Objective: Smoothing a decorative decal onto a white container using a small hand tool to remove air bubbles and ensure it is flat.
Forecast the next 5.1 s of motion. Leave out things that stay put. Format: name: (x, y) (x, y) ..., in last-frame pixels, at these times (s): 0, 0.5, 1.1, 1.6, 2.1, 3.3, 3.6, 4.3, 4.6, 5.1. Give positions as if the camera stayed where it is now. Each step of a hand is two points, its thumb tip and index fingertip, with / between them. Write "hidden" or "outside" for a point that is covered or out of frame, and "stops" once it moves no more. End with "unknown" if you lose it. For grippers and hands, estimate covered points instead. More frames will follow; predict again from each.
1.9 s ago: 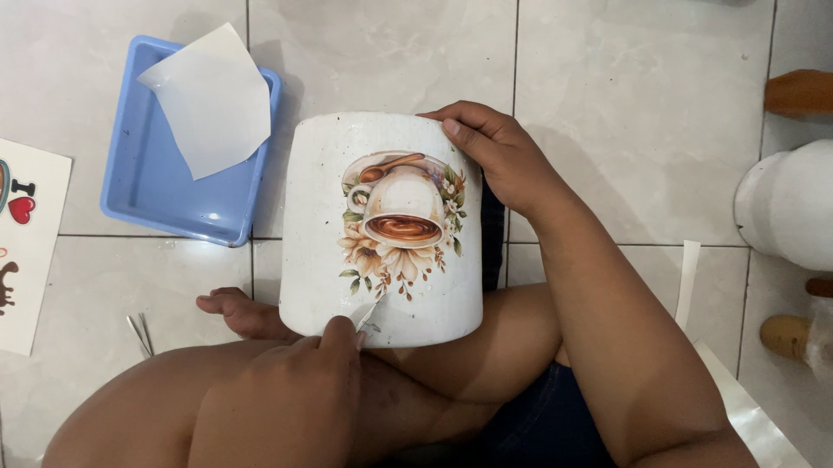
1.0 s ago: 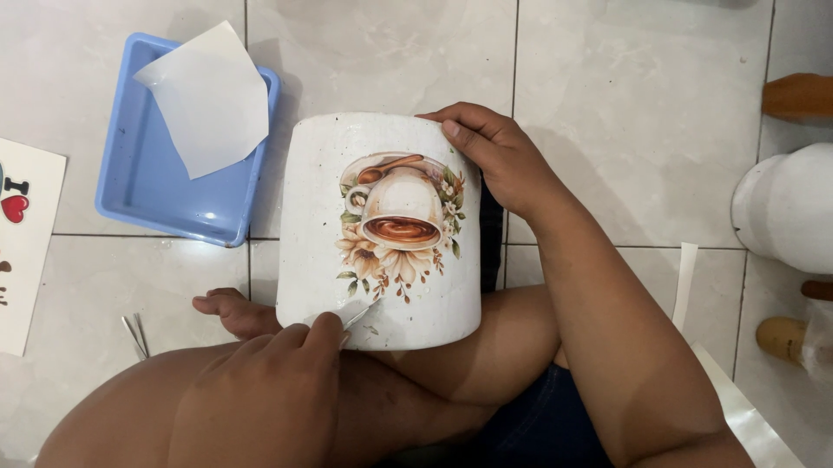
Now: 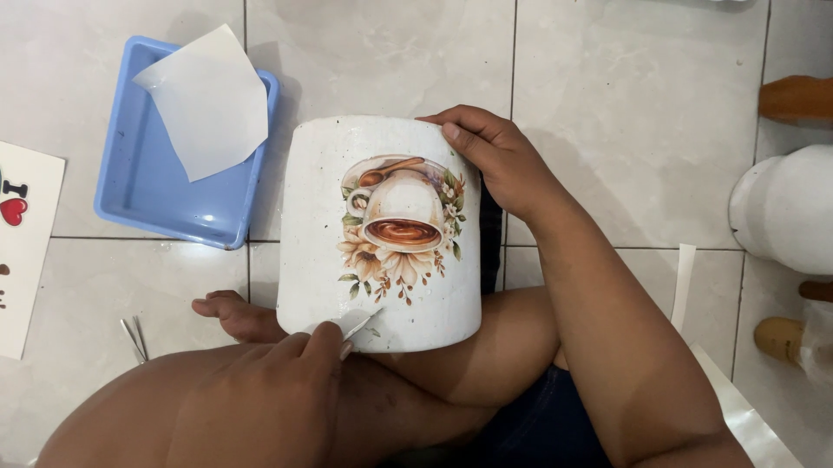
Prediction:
small metal craft knife: (358, 326) (362, 325) (334, 285) (356, 279) (351, 281) (370, 325) stops
left hand: (301, 383)/(306, 367) (301, 379)/(294, 371) (352, 319)/(318, 327) (369, 312)/(334, 312) (367, 309)/(331, 315) (378, 354)/(352, 373) (382, 354)/(353, 373) (363, 352)/(332, 371) (366, 354)/(339, 375) (368, 350)/(339, 377)
right hand: (446, 126)/(422, 124) (446, 126)/(422, 124) (442, 127)/(422, 129) (442, 127)/(422, 130) (443, 126)/(422, 130) (445, 125)/(419, 124) (446, 126)/(419, 126) (451, 124)/(422, 113) (412, 238)/(436, 87) (388, 285)/(412, 113)

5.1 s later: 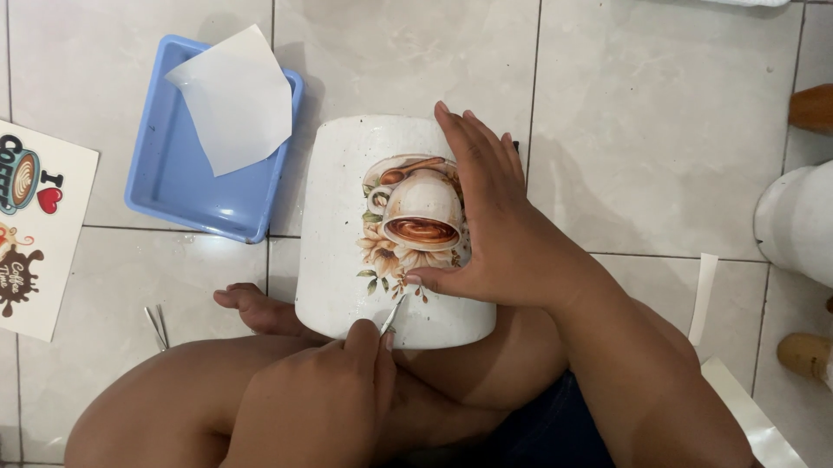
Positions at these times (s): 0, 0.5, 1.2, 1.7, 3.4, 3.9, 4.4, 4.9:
white container with coffee cup decal: (398, 230) (400, 232) (390, 250) stops
small metal craft knife: (389, 320) (390, 320) (331, 282) (323, 262) (108, 332) (73, 301) (153, 240) (219, 161)
left hand: (384, 350)/(354, 375) (382, 351)/(353, 369) (320, 326)/(290, 330) (314, 290)/(298, 326) (119, 357)/(166, 389) (88, 326)/(155, 347) (154, 271)/(215, 290) (216, 192)/(262, 208)
right hand: (407, 286)/(438, 117) (410, 294)/(441, 122) (407, 342)/(408, 167) (403, 374)/(393, 306) (460, 273)/(465, 242) (504, 229)/(507, 233) (545, 205)/(541, 193) (542, 190)/(544, 167)

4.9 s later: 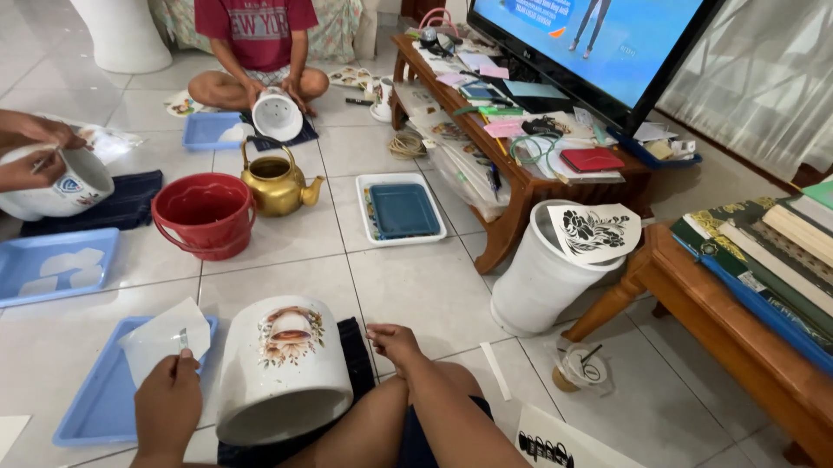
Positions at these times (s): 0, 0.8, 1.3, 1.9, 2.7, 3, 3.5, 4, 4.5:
white container with coffee cup decal: (284, 368) (284, 368) (284, 368) (284, 368) (284, 368) (284, 368) (297, 407) (278, 379) (271, 384)
small metal craft knife: (184, 341) (154, 344) (153, 340) (165, 341) (181, 341) (196, 301) (259, 393) (257, 398) (255, 402)
left hand: (181, 353)/(201, 370) (155, 360)/(179, 372) (154, 357)/(179, 369) (166, 356)/(187, 374) (177, 359)/(195, 362) (189, 320)/(198, 317) (239, 412)/(244, 398) (231, 434)/(236, 414) (230, 433)/(240, 420)
right hand: (367, 332)/(367, 324) (361, 337)/(360, 335) (370, 342)/(368, 336) (363, 347)/(362, 346) (372, 337)/(366, 330) (387, 342)/(387, 331) outside (310, 418)/(304, 413) (297, 414)/(295, 410)

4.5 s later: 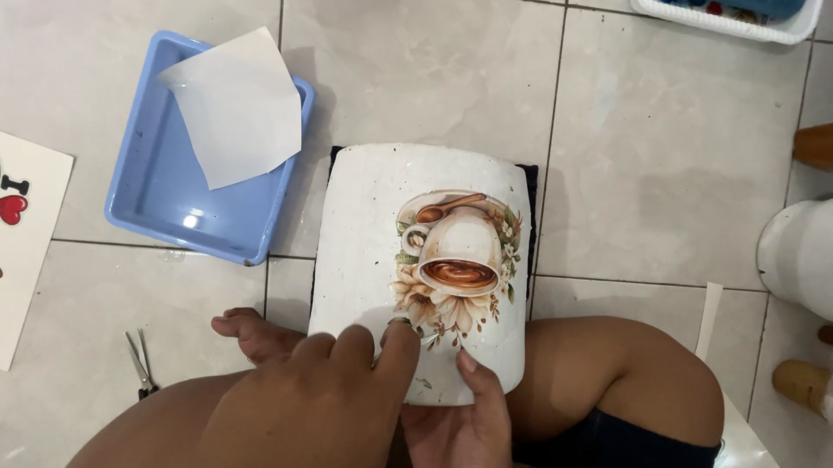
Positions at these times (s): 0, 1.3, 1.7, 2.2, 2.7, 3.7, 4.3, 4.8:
white container with coffee cup decal: (422, 270) (419, 291) stops
small metal craft knife: (401, 322) (428, 360) (429, 362) (431, 360) (428, 361) (430, 360) (432, 359) (424, 359)
left hand: (356, 370)/(374, 354) (375, 357)/(381, 383) (372, 356)/(381, 388) (378, 359)/(381, 393) (371, 369)/(377, 392) (373, 366)/(377, 394) (369, 364)/(378, 389) (354, 368)/(368, 395)
right hand: (462, 353)/(444, 309) (450, 382)/(444, 322) (448, 385)/(442, 323) (446, 385)/(441, 325) (447, 384)/(441, 324) (447, 382)/(444, 320) stops

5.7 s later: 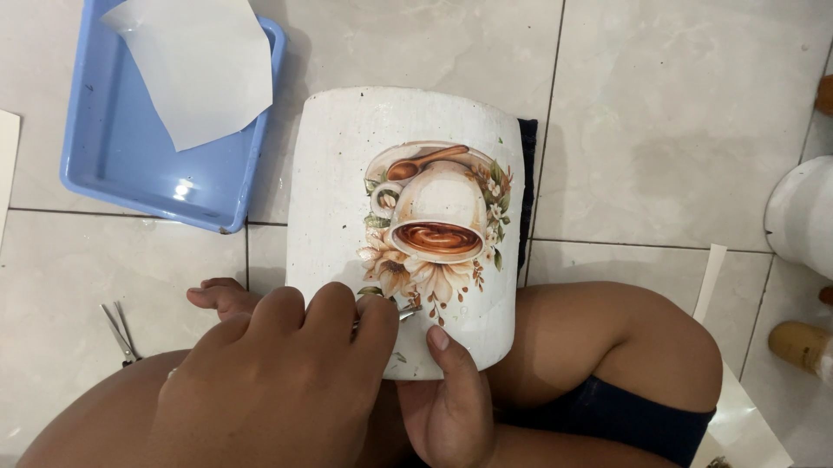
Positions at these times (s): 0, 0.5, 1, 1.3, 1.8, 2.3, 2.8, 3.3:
small metal craft knife: (404, 313) (402, 313) (412, 326) (398, 309) (405, 309) (409, 369) (395, 312) (395, 314)
left hand: (327, 326)/(344, 348) (327, 330)/(343, 342) (333, 326)/(343, 354) (321, 322)/(338, 328) (330, 316)/(346, 338) (431, 373)/(391, 391) (418, 349)/(393, 367) (412, 351)/(390, 379)
right hand: (440, 330)/(439, 264) (441, 329)/(440, 257) (440, 330)/(430, 261) (438, 328)/(436, 255) (438, 328)/(436, 257) (482, 339)/(408, 276) (487, 323)/(404, 297) (474, 319)/(400, 295)

